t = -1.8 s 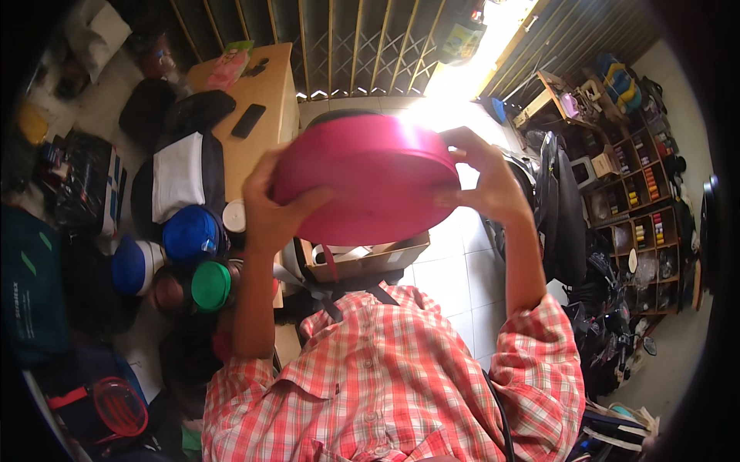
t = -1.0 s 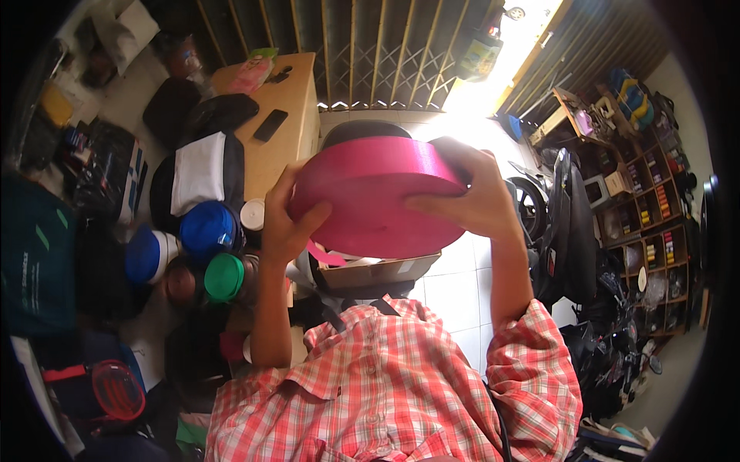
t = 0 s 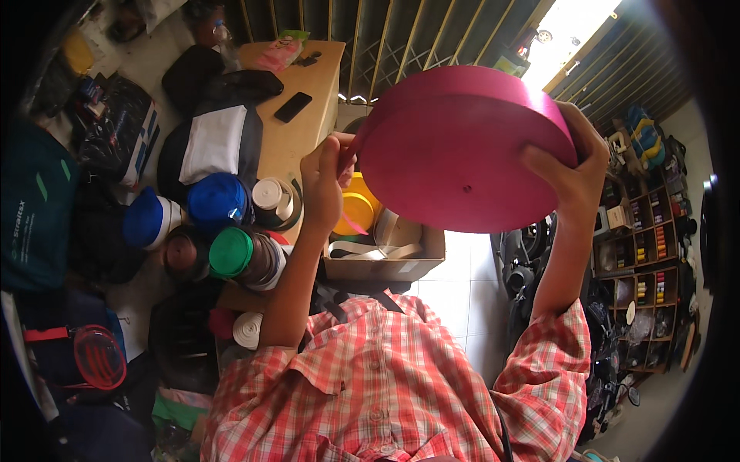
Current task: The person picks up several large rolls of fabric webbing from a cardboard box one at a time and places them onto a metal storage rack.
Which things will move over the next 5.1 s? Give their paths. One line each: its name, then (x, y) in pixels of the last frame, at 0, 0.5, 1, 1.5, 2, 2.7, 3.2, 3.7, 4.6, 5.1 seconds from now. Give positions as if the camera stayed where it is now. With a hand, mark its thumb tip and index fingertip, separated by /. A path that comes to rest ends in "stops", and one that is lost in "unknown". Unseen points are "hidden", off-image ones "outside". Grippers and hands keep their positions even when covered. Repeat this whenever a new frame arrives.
pink webbing roll: (465, 152) (444, 122) (430, 156) (425, 120) (455, 119) (347, 298) outside outside hidden hidden
left hand: (334, 140)/(363, 147) (301, 133)/(338, 107) (347, 91)/(364, 94) (313, 119)/(339, 102) (385, 108)/(373, 81) (306, 403)/(297, 386) outside outside unknown
right hand: (518, 149)/(531, 112) (523, 136)/(530, 116) (466, 145)/(480, 123) (497, 145)/(490, 125) (501, 131)/(489, 114) (400, 229)/(351, 164) outside unknown

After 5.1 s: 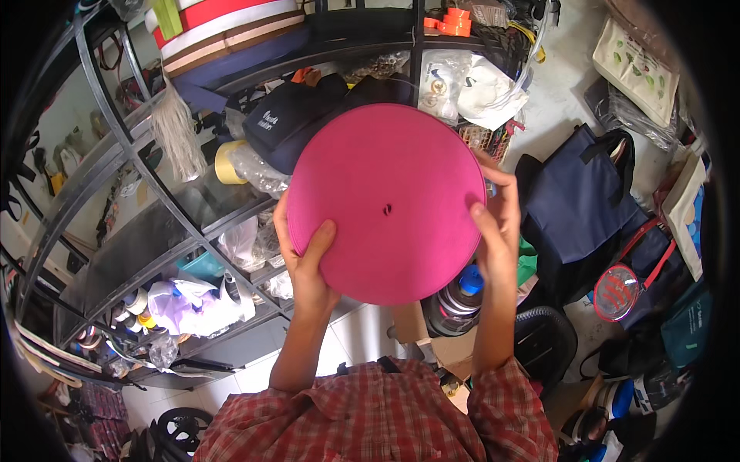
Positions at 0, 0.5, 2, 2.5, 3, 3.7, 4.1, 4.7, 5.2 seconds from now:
pink webbing roll: (386, 204) (356, 272) (387, 240) (395, 206) (407, 87) (369, 5) stops
left hand: (328, 227)/(294, 188) (304, 274)/(289, 237) (336, 243)/(325, 217) (347, 214)/(319, 187) (344, 82)/(318, 75) outside/(330, 2) outside/(331, 15) outside/(340, 19) (361, 0)/(340, 22)
right hand: (468, 209)/(478, 168) (424, 164)/(429, 88) unknown

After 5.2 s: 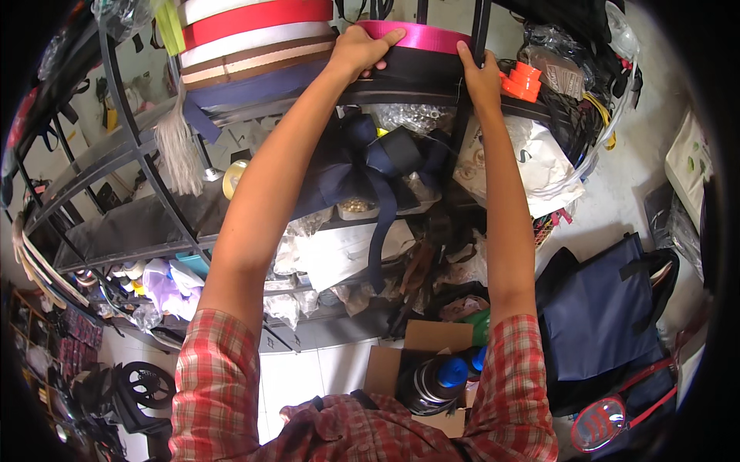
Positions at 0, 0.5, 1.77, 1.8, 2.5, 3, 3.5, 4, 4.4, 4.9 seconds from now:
pink webbing roll: (416, 37) (417, 36) (394, 35) (395, 36) (418, 36) (417, 38) (420, 37) (416, 40) (398, 34) (398, 34)
left hand: (406, 33)/(380, 55) (401, 32)/(376, 47) (373, 38)/(358, 27) (374, 38)/(360, 27) (399, 30)/(360, 28) (409, 29)/(347, 31) (418, 36)/(349, 28) (409, 34)/(360, 32) (376, 96)/(367, 93) (338, 367)/(350, 313)
right hand: (457, 43)/(470, 51) (453, 45)/(467, 54) (409, 43)/(417, 25) (410, 42)/(419, 25) (495, 35)/(473, 48) (493, 42)/(479, 40) (460, 41)/(470, 38) (453, 61)/(479, 46) (455, 140)/(462, 121) (348, 336)/(360, 292)

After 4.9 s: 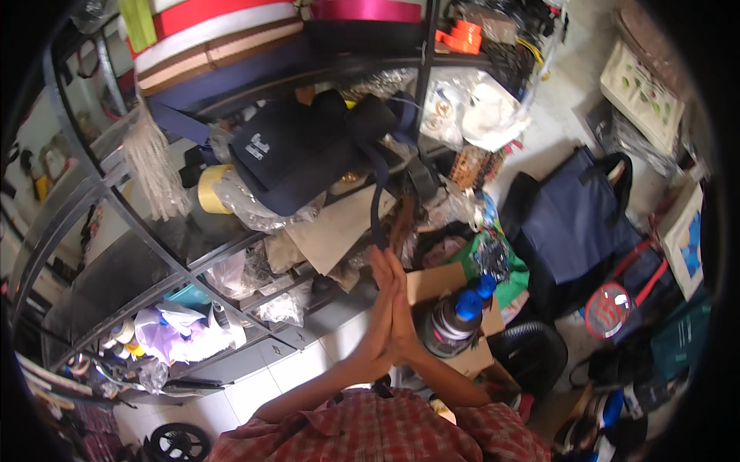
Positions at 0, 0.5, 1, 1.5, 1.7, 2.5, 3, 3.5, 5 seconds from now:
left hand: (404, 329)/(394, 275) (410, 408)/(427, 363) outside/(484, 453) outside outside outside outside outside outside
right hand: (406, 295)/(392, 254) (441, 378)/(430, 344) outside/(491, 438) outside outside outside outside outside outside

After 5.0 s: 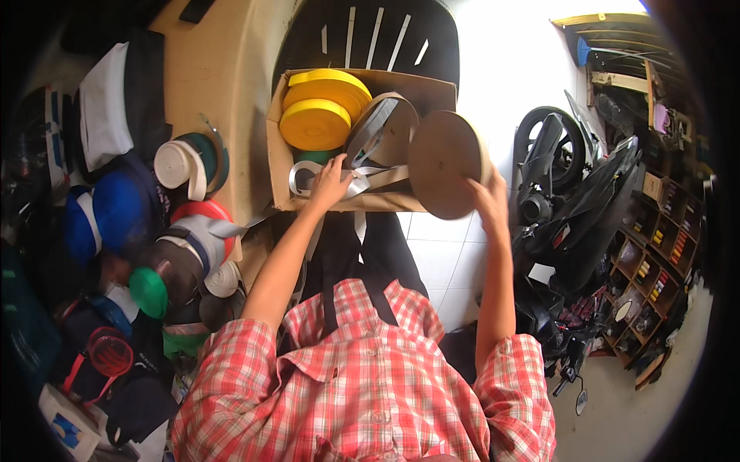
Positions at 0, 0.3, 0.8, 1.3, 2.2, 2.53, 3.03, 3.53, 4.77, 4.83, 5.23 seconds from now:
tan webbing roll: (449, 164) (528, 263) (532, 389) (515, 414) (338, 420) (277, 419) outside outside outside outside outside
left hand: (352, 173)/(343, 151) (342, 203)/(337, 188) (357, 221)/(352, 208) (455, 326)/(458, 310) (312, 426)/(292, 407) (281, 434)/(272, 428) (291, 454)/(282, 449) outside outside outside outside
right hand: (469, 181)/(474, 160) (552, 304)/(564, 275) (541, 420)/(564, 395) (517, 433)/(535, 412) (406, 391)/(412, 376) (477, 357)/(478, 354) (349, 429)/(346, 436) outside outside outside outside

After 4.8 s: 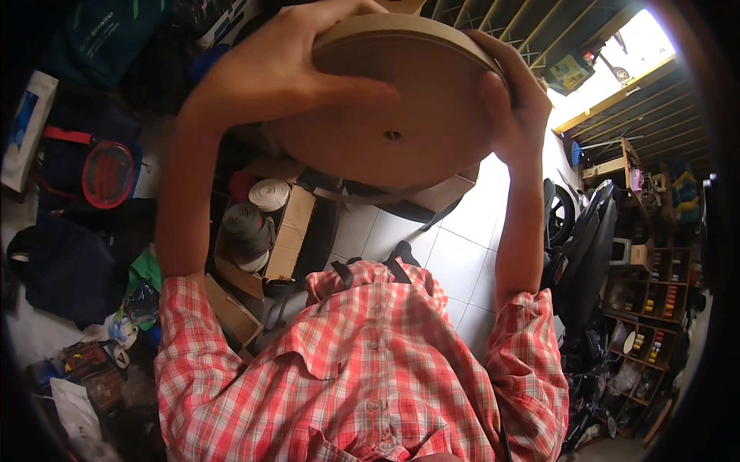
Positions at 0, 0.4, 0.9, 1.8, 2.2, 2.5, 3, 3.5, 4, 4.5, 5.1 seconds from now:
tan webbing roll: (387, 106) (442, 42) (492, 8) (316, 97) (283, 405) outside outside outside outside hidden hidden
left hand: (380, 85)/(407, 21) (418, 44)/(390, 2) (474, 0)/outside (268, 226)/(236, 218) (270, 454)/(227, 439) outside outside outside outside unknown
right hand: (487, 68)/(469, 37) (513, 18)/outside (540, 2)/outside (415, 12)/(379, 24) (252, 289)/(205, 278) (249, 431)/(202, 400) outside outside/(172, 461) outside outside unknown

